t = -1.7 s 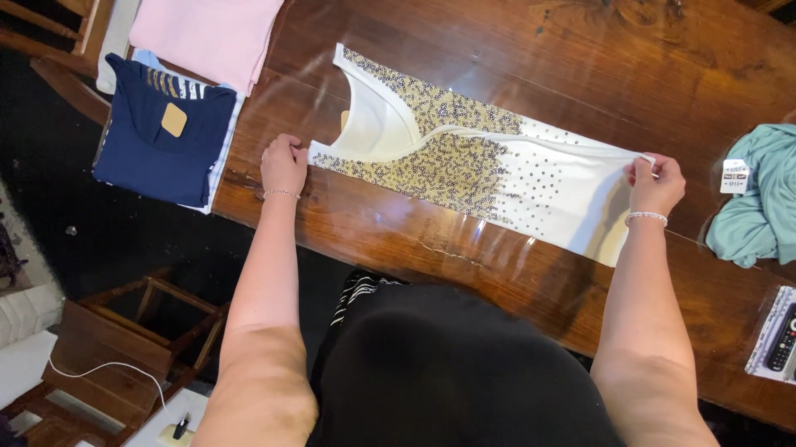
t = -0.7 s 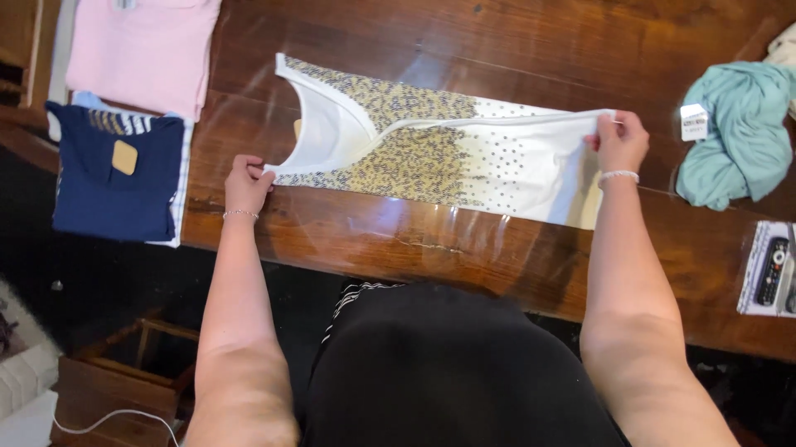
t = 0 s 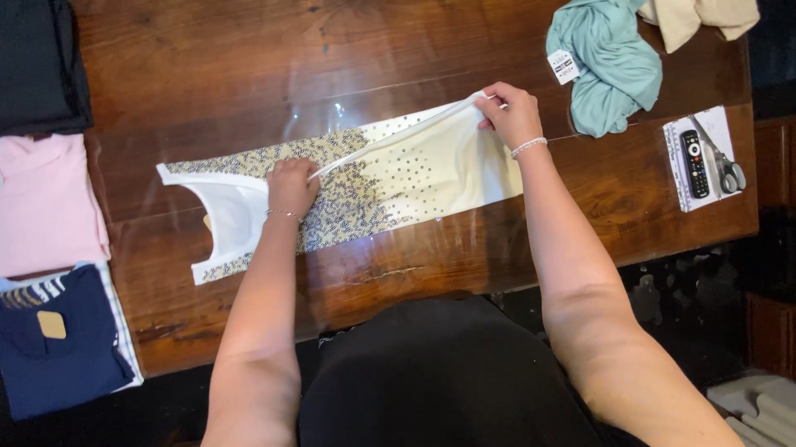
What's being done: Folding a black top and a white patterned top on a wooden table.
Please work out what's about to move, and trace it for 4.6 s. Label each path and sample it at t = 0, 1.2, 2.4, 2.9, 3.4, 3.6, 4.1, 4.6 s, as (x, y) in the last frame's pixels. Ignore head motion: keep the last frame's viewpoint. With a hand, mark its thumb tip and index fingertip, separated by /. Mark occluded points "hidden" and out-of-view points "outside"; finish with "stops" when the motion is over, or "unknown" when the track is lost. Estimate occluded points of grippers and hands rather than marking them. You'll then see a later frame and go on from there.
white patterned top: (348, 189) (345, 188) (347, 184) (344, 189) (390, 193) (396, 194) (361, 200) (359, 200)
left hand: (316, 179)/(316, 176) (298, 195)/(302, 192) (397, 203)/(386, 166) (435, 198)/(439, 165) (484, 215)/(484, 183) (484, 197)/(478, 168) (398, 200)/(388, 189) (380, 193)/(363, 172)
right hand: (477, 100)/(481, 105) (498, 178)/(487, 169) (483, 156)/(522, 144) (470, 157)/(487, 157) (523, 179)/(541, 162) (516, 180)/(537, 152) (406, 239)/(420, 190) (427, 231)/(440, 194)

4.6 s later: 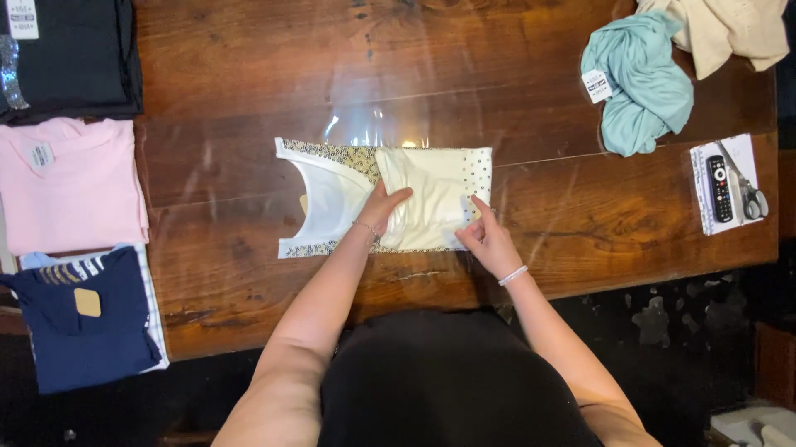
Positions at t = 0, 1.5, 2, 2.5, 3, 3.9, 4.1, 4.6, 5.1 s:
white patterned top: (392, 201) (390, 203) (390, 202) (399, 200) (402, 202) (373, 203) (379, 195) (361, 191) (360, 193)
left hand: (413, 196)/(395, 175) (391, 240)/(382, 240) (389, 235)/(393, 219) (423, 249)/(420, 213) (453, 211)/(445, 176) (378, 164)/(385, 154) (366, 165)/(356, 162) (329, 158)/(323, 154) (319, 142)/(309, 127)
right hand: (458, 236)/(472, 201) (472, 236)/(486, 238) (475, 198)/(493, 198) (492, 195)/(496, 198) (477, 205)/(488, 197) (398, 212)/(407, 167) (346, 219)/(359, 178) (310, 213)/(320, 168) (306, 268)/(300, 233)

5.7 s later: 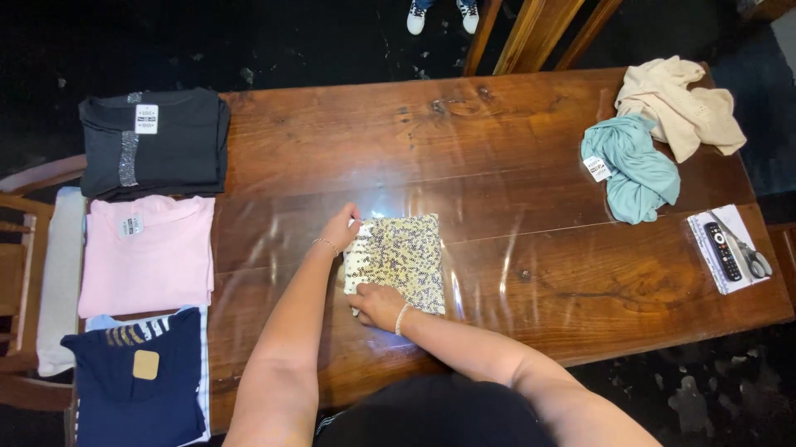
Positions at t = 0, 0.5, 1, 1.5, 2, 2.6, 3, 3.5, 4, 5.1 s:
white patterned top: (396, 263) (401, 322) (398, 319) (400, 316) (400, 314) (398, 314) (403, 311) (381, 315) (150, 252) (142, 252)
left hand: (361, 225)/(360, 221) (338, 308)/(338, 303) (331, 307)/(316, 298) (341, 303)/(340, 289) (342, 290)/(337, 285) (375, 339)/(357, 341) (386, 332)/(365, 330) (352, 320)/(338, 300) (111, 271)/(95, 240) (199, 266)/(182, 241)
right hand: (360, 314)/(349, 301) (460, 319)/(461, 304) (439, 273)/(443, 258) (439, 273)/(430, 261) (429, 259)/(433, 252) (435, 317)/(450, 298) (431, 318)/(447, 310) (403, 315)/(402, 281) (196, 259)/(207, 220) (231, 299)/(252, 269)

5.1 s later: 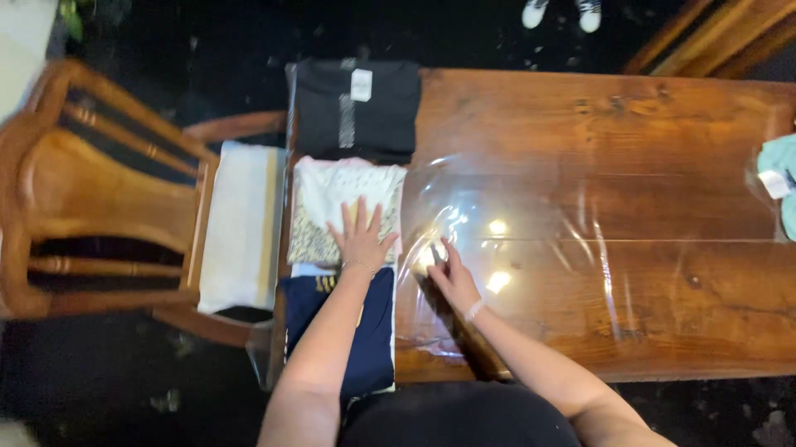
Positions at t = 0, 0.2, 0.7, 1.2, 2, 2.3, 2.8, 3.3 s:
left hand: (397, 232)/(379, 206) (397, 229)/(377, 204) (507, 376)/(486, 338) (495, 368)/(475, 331) (514, 350)/(490, 328) (621, 283)/(640, 240) (716, 319)/(709, 290) (759, 387)/(761, 364)
right hand: (428, 267)/(442, 241) (479, 315)/(487, 285) (648, 376)/(639, 362) (720, 351)/(734, 369) (701, 359)/(721, 365) outside (704, 384)/(738, 351) outside/(764, 445)

